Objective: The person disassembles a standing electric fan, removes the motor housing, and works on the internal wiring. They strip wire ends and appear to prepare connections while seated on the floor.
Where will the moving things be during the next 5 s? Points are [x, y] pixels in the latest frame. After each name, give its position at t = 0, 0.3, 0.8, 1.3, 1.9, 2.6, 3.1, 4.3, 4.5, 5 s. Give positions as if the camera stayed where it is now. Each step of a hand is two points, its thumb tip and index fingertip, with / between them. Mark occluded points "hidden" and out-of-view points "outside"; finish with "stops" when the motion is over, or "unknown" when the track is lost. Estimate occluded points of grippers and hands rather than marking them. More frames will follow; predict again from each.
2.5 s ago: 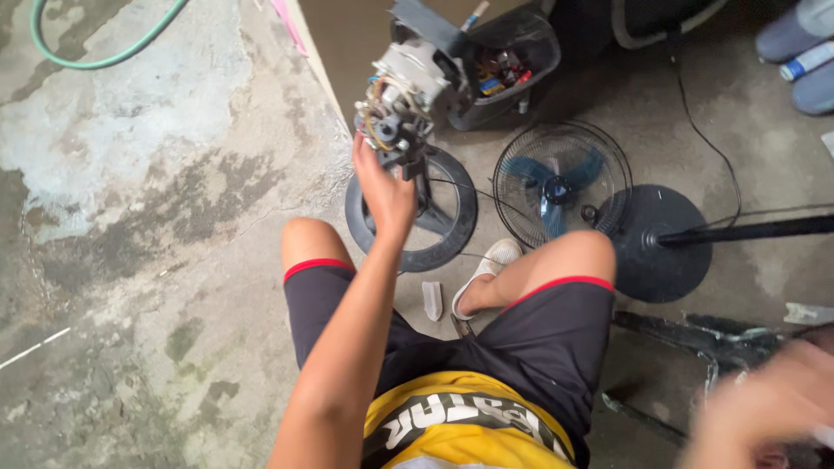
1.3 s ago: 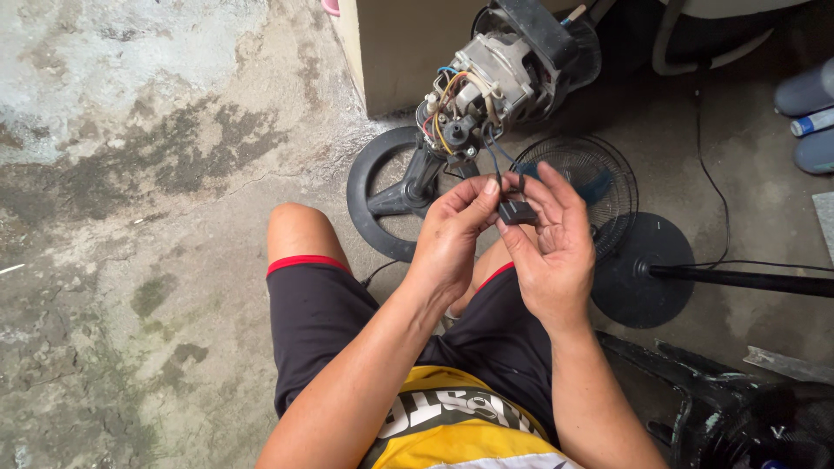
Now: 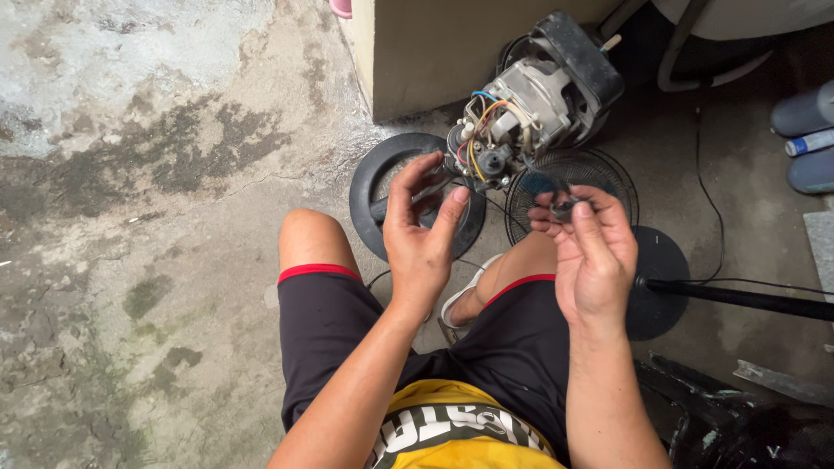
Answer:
standing fan with exposed motor: [524, 107] [522, 113] [527, 109] [513, 101] [498, 95] [512, 97] [512, 95] [497, 92] stops
left hand: [466, 194]/[437, 158] [507, 214]/[434, 131] [496, 205]/[442, 135] [492, 193]/[441, 133] [445, 151]/[428, 84] [441, 148]/[431, 84] [441, 154]/[431, 89] [444, 161]/[425, 95] stops
right hand: [584, 208]/[574, 194] [648, 107]/[667, 72] [626, 25]/[604, 63] [615, 42]/[598, 30] [614, 85]/[628, 62] [629, 71]/[616, 114] [613, 102]/[628, 93] [650, 62]/[642, 56] [609, 82]/[612, 58] [689, 31]/[629, 65]

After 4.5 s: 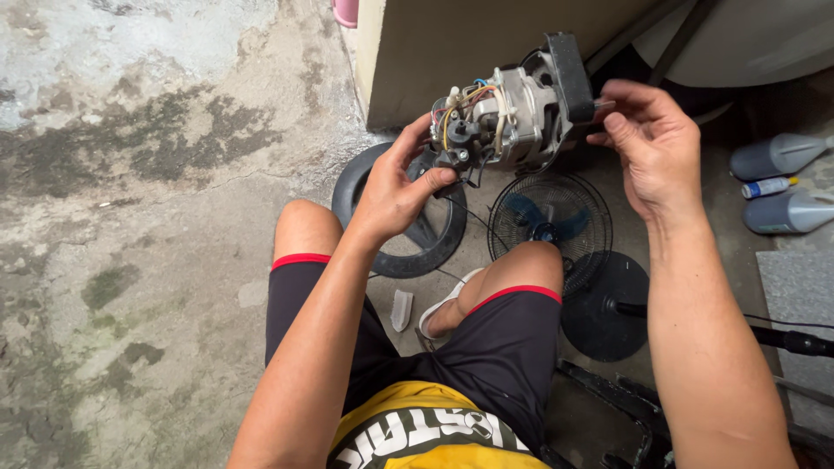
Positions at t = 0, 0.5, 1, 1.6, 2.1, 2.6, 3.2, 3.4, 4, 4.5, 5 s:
small black capacitor with wires: hidden hidden hidden hidden [485, 215] [488, 219] [499, 219] [504, 218] [500, 222] hidden hidden
left hand: [457, 176]/[439, 113] [462, 178]/[441, 115] [458, 176]/[438, 114] [423, 171]/[408, 141] [477, 219]/[466, 200] [482, 224]/[475, 197] [490, 224]/[504, 196] [481, 208]/[496, 188] [497, 195]/[494, 187] stops
right hand: [615, 116]/[618, 96] [686, 78]/[630, 102] [685, 65]/[623, 134] [652, 143]/[589, 175] [509, 207]/[497, 193] [506, 204]/[494, 198] [506, 200]/[503, 184] [519, 201]/[507, 194] [520, 203]/[503, 200] [508, 205]/[509, 199] [507, 202]/[497, 201]

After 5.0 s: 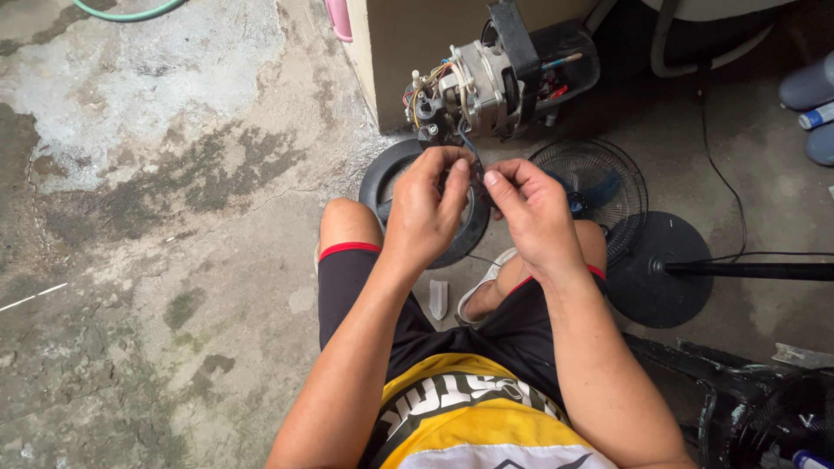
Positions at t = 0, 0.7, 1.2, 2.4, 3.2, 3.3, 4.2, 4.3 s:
small black capacitor with wires: hidden hidden [480, 210] [445, 207] hidden hidden hidden hidden
left hand: [470, 166]/[465, 161] [470, 173]/[462, 168] [470, 176]/[462, 171] [442, 182]/[431, 163] [466, 189]/[469, 170] [465, 188]/[470, 168] [459, 179]/[461, 178] [459, 182]/[457, 183]
right hand: [490, 177]/[482, 178] [483, 183]/[486, 178] [483, 188]/[473, 187] [460, 176]/[450, 165] [478, 177]/[484, 175] [475, 172]/[479, 172] [468, 187]/[462, 167] [465, 188]/[457, 171]

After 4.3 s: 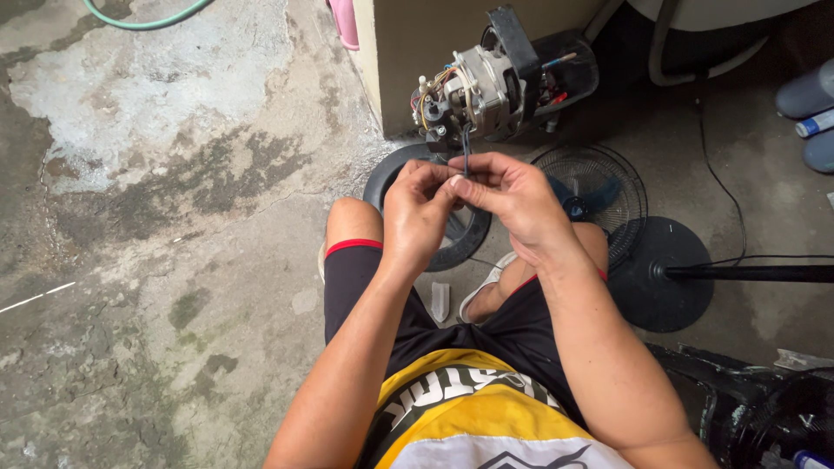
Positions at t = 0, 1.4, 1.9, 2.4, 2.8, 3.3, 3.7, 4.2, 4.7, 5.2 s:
left hand: [461, 179]/[458, 181] [461, 172]/[450, 171] [465, 174]/[467, 172] [475, 192]/[467, 159] [469, 191]/[464, 174] [460, 185]/[467, 181] [459, 180]/[457, 181] [463, 174]/[460, 172] [473, 188]/[467, 183] [483, 171]/[493, 170]
right hand: [467, 184]/[459, 169] [476, 167]/[466, 166] [479, 177]/[488, 174] [485, 180]/[491, 176] [477, 185]/[472, 177] [474, 184]/[478, 172] [483, 164]/[475, 171] [474, 180]/[474, 164] [474, 197]/[475, 180] [490, 189]/[499, 190]

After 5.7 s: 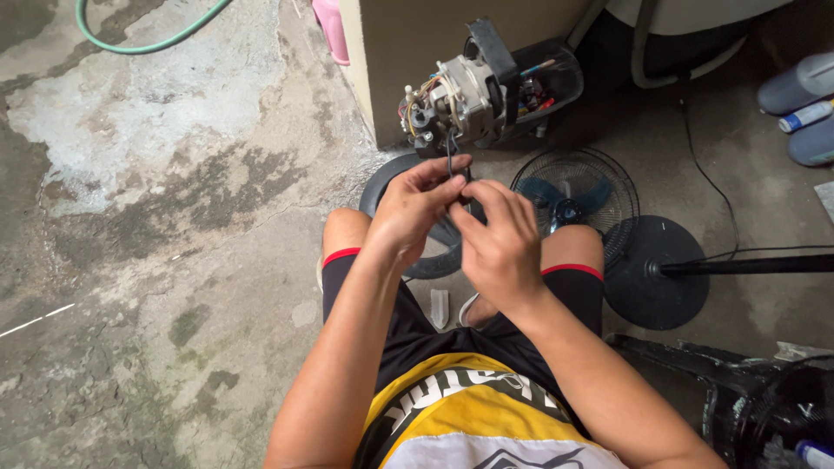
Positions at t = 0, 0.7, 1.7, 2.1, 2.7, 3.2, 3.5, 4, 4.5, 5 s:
small black capacitor with wires: hidden [455, 205] [450, 207] [457, 213] [472, 212] [467, 203] stops
left hand: [462, 182]/[469, 164] [440, 193]/[445, 161] [453, 187]/[453, 178] [461, 192]/[456, 189] [455, 194]/[462, 180] [440, 186]/[449, 157] [437, 188]/[455, 159] [440, 198]/[453, 165] [435, 202]/[445, 187] [449, 195]/[449, 185]
right hand: [468, 221]/[456, 204] [456, 180]/[456, 182] [462, 185]/[468, 180] [470, 203]/[468, 202] [451, 216]/[469, 177] [447, 186]/[459, 180] [458, 172]/[453, 177] [457, 182]/[460, 179] [454, 191]/[459, 181] [466, 184]/[461, 174]

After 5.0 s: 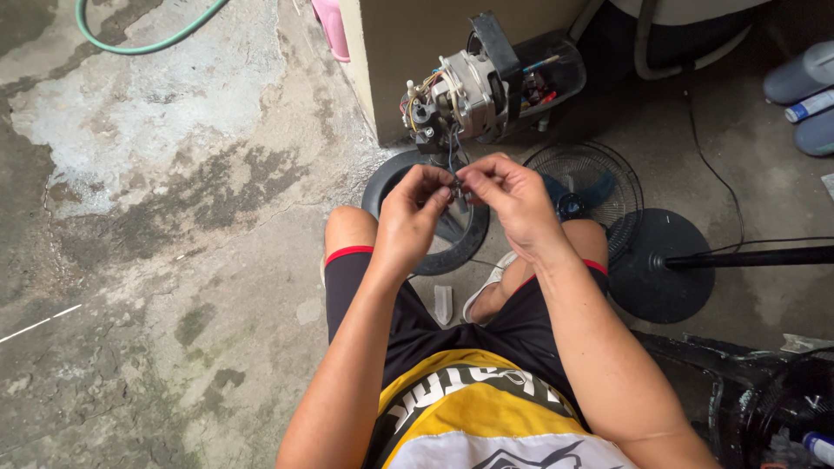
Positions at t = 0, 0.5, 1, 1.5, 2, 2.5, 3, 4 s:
small black capacitor with wires: [467, 197] [464, 201] [468, 206] [461, 205] [454, 204] [447, 203] [450, 201] [474, 182]
left hand: [452, 191]/[452, 181] [442, 183]/[452, 166] [463, 188]/[453, 171] [448, 190]/[452, 162] [435, 181]/[450, 175] [441, 175]/[443, 174] [433, 170]/[438, 173] [454, 174]/[442, 178]
right hand: [469, 180]/[464, 170] [468, 182]/[479, 154] [479, 183]/[479, 187] [481, 174]/[477, 172] [451, 186]/[457, 179] [451, 173]/[450, 176] [449, 171]/[454, 176] [460, 192]/[451, 164]

